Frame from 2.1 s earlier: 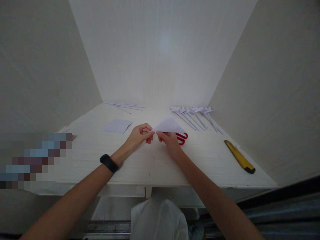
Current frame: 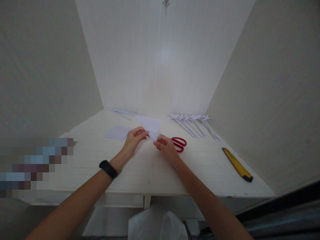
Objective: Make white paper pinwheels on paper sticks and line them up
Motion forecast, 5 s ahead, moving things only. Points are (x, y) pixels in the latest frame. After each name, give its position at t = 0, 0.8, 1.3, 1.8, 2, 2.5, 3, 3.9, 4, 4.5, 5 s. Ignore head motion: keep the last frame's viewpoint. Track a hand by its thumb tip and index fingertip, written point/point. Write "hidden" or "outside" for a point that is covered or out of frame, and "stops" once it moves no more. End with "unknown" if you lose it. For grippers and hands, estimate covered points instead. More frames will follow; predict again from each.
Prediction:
folded white paper triangle: (150, 125) (148, 125) (144, 124) (142, 126) (140, 125) (138, 113) (143, 54) outside outside (103, 2) (100, 4)
red-handled scissors: (175, 143) (175, 143) (175, 143) (175, 143) (175, 143) (170, 136) (190, 60) hidden hidden (207, 6) (199, 15)
left hand: (149, 132)/(146, 134) (153, 137)/(150, 138) (154, 139)/(152, 138) (155, 141)/(152, 139) (153, 138)/(151, 138) (154, 125)/(152, 125) (172, 80)/(167, 91) (176, 45)/(169, 60) (175, 47)/(166, 63) (171, 54)/(161, 68) (168, 57)/(159, 67)
right hand: (153, 143)/(156, 144) (154, 141)/(156, 143) (154, 141)/(155, 143) (156, 140)/(156, 142) (166, 139)/(163, 137) (176, 146)/(176, 144) (186, 76)/(180, 90) (196, 78)/(174, 103) (197, 74)/(173, 104) (194, 58)/(168, 99) (192, 64)/(166, 97)

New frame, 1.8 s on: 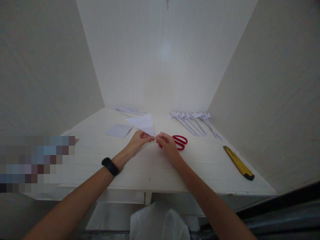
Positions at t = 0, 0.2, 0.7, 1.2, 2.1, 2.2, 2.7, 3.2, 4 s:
folded white paper triangle: (143, 123) (141, 122) (139, 110) (144, 48) outside outside outside outside outside
red-handled scissors: (177, 141) (177, 141) (171, 133) (194, 51) hidden hidden hidden hidden (204, 4)
left hand: (156, 138)/(153, 137) (154, 135)/(152, 135) (155, 122)/(153, 122) (174, 75)/(169, 86) (180, 35)/(172, 51) (178, 37)/(169, 54) (173, 46)/(163, 61) (170, 49)/(161, 60) (171, 47)/(159, 60)
right hand: (157, 137)/(157, 140) (168, 136)/(164, 135) (177, 143)/(177, 142) (188, 71)/(182, 86) (201, 69)/(176, 99) (203, 66)/(175, 99) (199, 48)/(170, 95) (197, 56)/(168, 93) (192, 54)/(169, 95)

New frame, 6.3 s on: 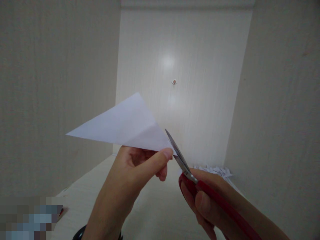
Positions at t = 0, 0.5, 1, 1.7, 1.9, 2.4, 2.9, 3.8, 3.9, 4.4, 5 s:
folded white paper triangle: (129, 127) (129, 127) (137, 124) (132, 125) (131, 125) (135, 126) (175, 175) (167, 172) (165, 175) (162, 186) (164, 187)
red-handled scissors: (195, 181) (195, 181) (195, 182) (195, 182) (194, 182) (198, 178) (232, 153) (210, 162) (210, 163) (204, 170) (202, 171)
left hand: (172, 151)/(163, 175) (173, 149)/(164, 173) (171, 146)/(163, 174) (169, 145)/(161, 172) (169, 146)/(161, 171) (170, 146)/(161, 178) (164, 216)/(184, 224) (166, 156)/(162, 169) (163, 159)/(161, 170) (170, 151)/(172, 158) (161, 144)/(170, 152)
right hand: (192, 193)/(190, 210) (187, 191)/(187, 216) (187, 191)/(188, 218) (186, 193)/(187, 224) (186, 195)/(179, 218) (189, 183)/(188, 212) (198, 164)/(208, 162) (182, 180)/(194, 176) (182, 183)/(195, 175) (181, 189)/(195, 184) (186, 191)/(198, 190)

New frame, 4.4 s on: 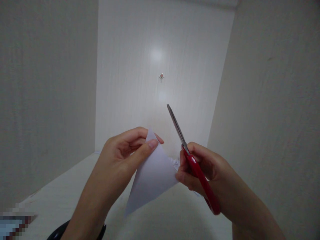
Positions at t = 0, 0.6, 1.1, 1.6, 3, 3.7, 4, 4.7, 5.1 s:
folded white paper triangle: (151, 175) (153, 176) (170, 134) (156, 137) (132, 128) (132, 131) stops
red-handled scissors: (190, 157) (188, 158) (230, 140) (207, 143) (183, 167) (181, 165) stops
left hand: (160, 141)/(162, 148) (151, 134)/(159, 142) (168, 160)/(167, 158) (170, 154)/(168, 160) (159, 137)/(159, 158) (159, 137)/(161, 160) (159, 136)/(160, 163) stops
right hand: (170, 176)/(182, 170) (174, 178)/(185, 175) (192, 148)/(206, 148) (175, 150)/(186, 151) (163, 188)/(173, 193) (160, 180)/(163, 185) (163, 179)/(169, 192) (172, 174)/(172, 202) (172, 176)/(176, 203)

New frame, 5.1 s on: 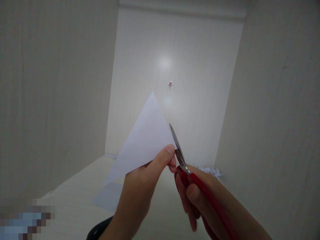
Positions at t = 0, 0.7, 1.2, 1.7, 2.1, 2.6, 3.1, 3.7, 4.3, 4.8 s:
right hand: (181, 184)/(184, 211) (178, 186)/(179, 199) (182, 175)/(180, 192) unknown

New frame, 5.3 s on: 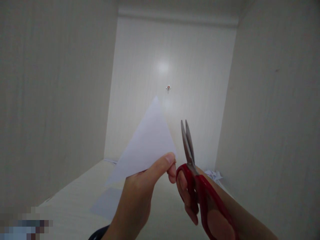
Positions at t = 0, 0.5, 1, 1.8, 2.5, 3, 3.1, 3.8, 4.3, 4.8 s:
folded white paper triangle: (147, 145) (145, 143) (146, 145) (151, 146) (158, 147) stops
red-handled scissors: (195, 176) (193, 178) (190, 179) (191, 175) (193, 170) stops
left hand: (173, 151)/(170, 179) (170, 152)/(166, 180) (171, 152)/(168, 180) (173, 155)/(170, 175) (176, 159)/(170, 186) (174, 160)/(176, 176) (173, 159)/(175, 175) (174, 160)/(181, 172) (176, 161)/(184, 167) (177, 162)/(182, 175)
right hand: (186, 180)/(177, 191) (196, 193)/(183, 198) (187, 190)/(174, 196) (180, 180)/(176, 199) (180, 170)/(176, 194) (174, 172)/(183, 196) (174, 174)/(182, 195) (175, 179)/(178, 195) (175, 176)/(177, 194) (176, 177)/(174, 191)

